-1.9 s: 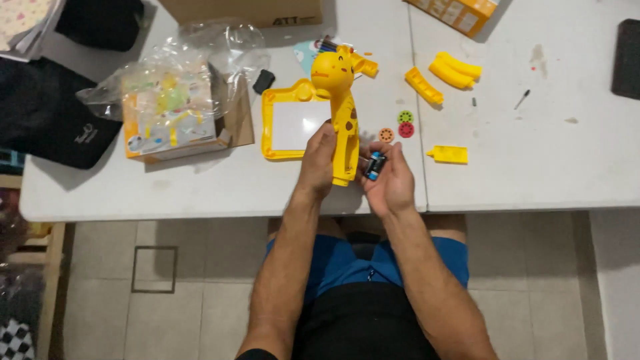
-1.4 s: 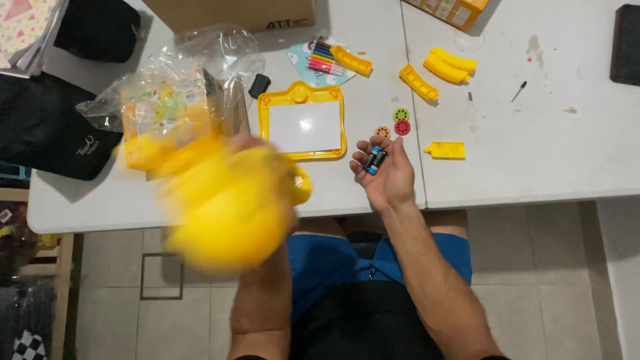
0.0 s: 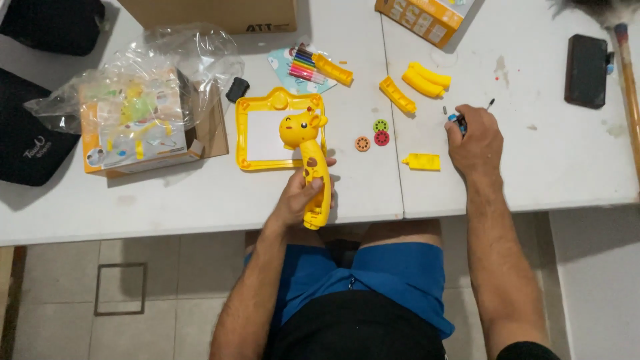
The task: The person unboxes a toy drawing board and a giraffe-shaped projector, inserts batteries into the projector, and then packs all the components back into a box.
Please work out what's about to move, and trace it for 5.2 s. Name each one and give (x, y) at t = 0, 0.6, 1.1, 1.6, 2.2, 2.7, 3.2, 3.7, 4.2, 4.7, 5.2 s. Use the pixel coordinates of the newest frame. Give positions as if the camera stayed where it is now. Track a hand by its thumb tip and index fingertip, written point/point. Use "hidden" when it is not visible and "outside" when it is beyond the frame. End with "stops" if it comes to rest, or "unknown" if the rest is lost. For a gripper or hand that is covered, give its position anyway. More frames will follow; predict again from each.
yellow giraffe projector: (312, 163) (308, 166) (308, 160) (300, 158) stops
bunch of black and blue batteries: (458, 122) (462, 127) (478, 119) stops
yellow battery cover: (422, 161) (422, 161) (407, 166) (316, 179) (316, 189) stops
left hand: (318, 178)/(335, 162) (322, 185)/(330, 171) (303, 173)/(321, 160) (293, 172)/(312, 152) (297, 171)/(316, 153) stops
right hand: (448, 122)/(458, 110) (458, 133)/(468, 126) (405, 172)/(406, 146) (320, 187)/(327, 156) (321, 195)/(321, 165) (320, 196)/(319, 168) (325, 199)/(323, 172) (317, 201)/(321, 169) (319, 204)/(324, 177) (317, 200)/(324, 173) (314, 209)/(324, 175)

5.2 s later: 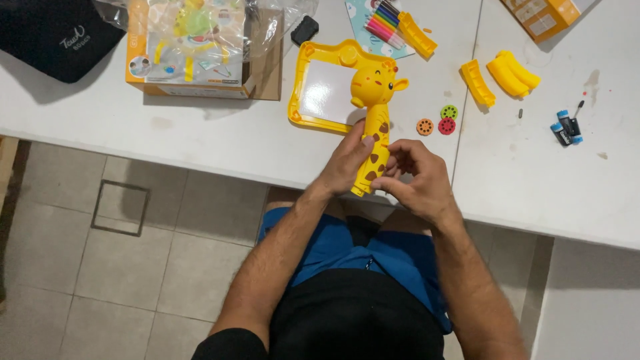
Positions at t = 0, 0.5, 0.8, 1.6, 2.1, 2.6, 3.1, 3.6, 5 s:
yellow giraffe projector: (376, 122) (382, 127) (380, 129) (379, 132) (379, 138) (377, 133) (370, 122) (370, 125) (529, 152)
yellow battery cover: (375, 165) (378, 171) (392, 167) (388, 168) (387, 169) (383, 175) (370, 167) (371, 171) hidden
left hand: (372, 135)/(390, 125) (377, 138)/(395, 129) (383, 146)/(389, 124) (382, 151)/(385, 123) (382, 156)/(386, 129) (392, 168)/(391, 137) (380, 156)/(386, 134) (383, 158)/(385, 138) (290, 105)/(286, 112)
right hand: (370, 182)/(390, 149) (375, 185)/(396, 155) (386, 171)/(407, 153) (377, 173)/(396, 152) (374, 176)/(394, 156) (372, 175)/(390, 152) (367, 178)/(382, 145) (366, 180)/(386, 147) (512, 172)/(542, 171)

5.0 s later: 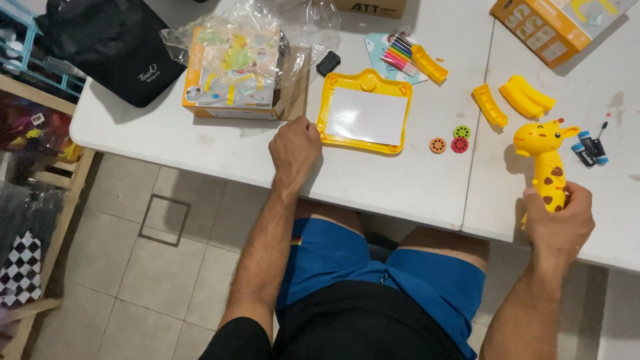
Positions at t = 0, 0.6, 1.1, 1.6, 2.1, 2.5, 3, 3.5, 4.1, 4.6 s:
yellow giraffe projector: (547, 168) (548, 171) (549, 172) (532, 176) (431, 177) (413, 177) (408, 184) (433, 185) (477, 192) (512, 187)
yellow drawing board: (365, 114) (366, 114) (365, 108) (357, 125) (365, 157) (398, 182) (406, 194) (431, 198) (479, 205) (513, 198)
clear plastic bag: (258, 45) (258, 45) (258, 45) (258, 45) (258, 45) (258, 45) (258, 45) (258, 45) (292, 28) (432, 133)
left hand: (313, 125)/(310, 132) (387, 145)/(385, 123) (346, 121)/(341, 103) (315, 126)/(306, 108) (333, 173)/(320, 141) (358, 188)/(359, 162) (361, 189)/(368, 163) (382, 185)/(389, 167) (291, 85)/(282, 52) (357, 173)/(356, 158)
right hand: (530, 187)/(563, 187) (531, 189)/(562, 190) (532, 190)/(562, 192) (517, 200)/(544, 193) (429, 204)/(446, 183) (412, 202)/(431, 179) (477, 214)/(468, 181) (448, 225)/(458, 184) (492, 231)/(502, 189) (524, 227)/(544, 184)

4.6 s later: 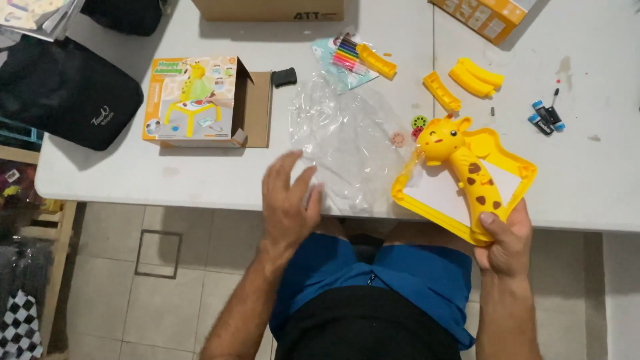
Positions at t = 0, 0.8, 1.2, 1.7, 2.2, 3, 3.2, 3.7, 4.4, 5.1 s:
yellow giraffe projector: (466, 172) (494, 178) (488, 168) (451, 170) (441, 170) (428, 159) (418, 154) (360, 150) (346, 153) (349, 146)
yellow drawing board: (464, 185) (493, 195) (485, 184) (448, 185) (445, 184) (425, 174) (413, 170) (373, 168) (345, 166) (344, 162)
clear plastic bag: (345, 145) (343, 157) (319, 167) (313, 165) (321, 164) (405, 87) (389, 104) (337, 144) (346, 184) (359, 185)
left hand: (317, 183)/(313, 169) (244, 166)/(271, 157) (405, 198)/(376, 156) (387, 159)/(359, 139) (360, 150)/(363, 134) (382, 180)/(391, 162) (397, 199)/(410, 183) (400, 181)/(408, 157) (467, 246)/(481, 225) (355, 238)/(356, 232)
right hand: (480, 211)/(496, 164) (506, 217)/(527, 175) (487, 208)/(516, 171) (453, 202)/(484, 169) (435, 214)/(486, 177) (430, 206)/(459, 172) (424, 200)/(449, 168) (377, 207)/(409, 167) (362, 200)/(375, 164) (349, 173)/(363, 159)

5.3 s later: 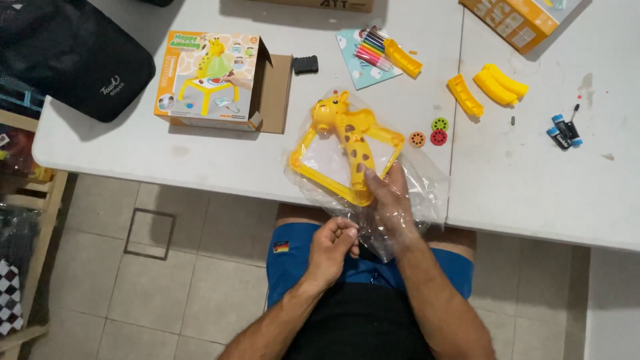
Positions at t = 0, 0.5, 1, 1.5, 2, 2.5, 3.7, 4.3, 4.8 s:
clear plastic bag: (368, 176) (374, 178) (368, 167) (367, 171) (364, 165) (369, 167) (361, 173) (367, 165) (361, 165)
curved yellow table leg: (464, 96) (464, 96) (486, 149) (400, 177) (364, 126) (366, 135) stops
curved yellow table leg: (495, 89) (495, 89) (495, 89) (495, 89) (495, 89) (490, 88) (372, 127) (376, 135) (376, 135)
curved yellow table leg: (506, 80) (506, 80) (506, 80) (506, 80) (506, 80) (506, 80) (506, 80) (502, 80) (474, 214)
left hand: (353, 230)/(356, 227) (355, 240)/(343, 258) (420, 277)/(412, 223) (438, 284)/(428, 232) (438, 282)/(429, 228) (429, 272)/(420, 223) (434, 281)/(425, 231) (424, 269)/(414, 223) (419, 271)/(407, 224)
right hand: (359, 168)/(370, 154) (490, 142)/(485, 134) (482, 161)/(491, 157) (388, 177)/(391, 161) (373, 158)/(376, 126) (494, 103)/(505, 83) (385, 181)/(393, 149) (506, 101)/(520, 72) (485, 219)/(472, 192)

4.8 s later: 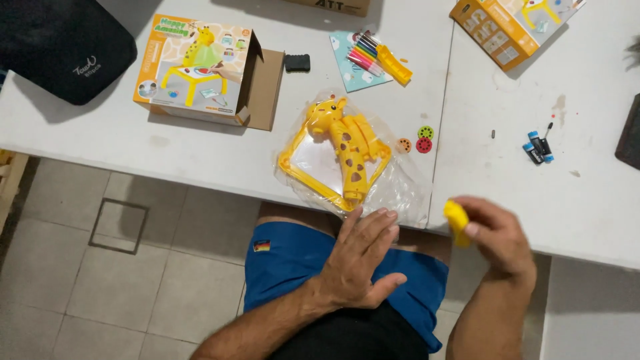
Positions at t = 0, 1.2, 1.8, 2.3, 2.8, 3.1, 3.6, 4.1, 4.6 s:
clear plastic bag: (354, 168) (359, 171) (353, 171) (359, 176) (363, 179) (363, 180) (360, 183) (366, 178) (363, 177)
curved yellow table leg: (457, 222) (309, 160) stops
curved yellow table leg: (393, 65) (393, 63) (390, 219) (333, 180) hidden hidden hidden (327, 176) (327, 176)
green slide disc: (425, 133) (425, 133) (425, 133) (425, 133) (425, 133) (425, 133) (425, 133) (425, 133) (413, 149)
left hand: (405, 276)/(397, 230) (403, 279)/(402, 243) (399, 273)/(400, 240) (304, 215)/(290, 183) (279, 152)/(282, 139) (278, 153)/(281, 142) (275, 153)/(279, 143) (269, 151)/(274, 144) (269, 150)/(272, 144)
right hand: (467, 227)/(456, 200) (396, 78)/(401, 51) (409, 245)/(403, 238) (334, 189)/(328, 174) (312, 174)/(300, 159) (307, 175)/(297, 168) (309, 204)/(306, 171) (444, 143)/(449, 122) (408, 159)/(407, 130)

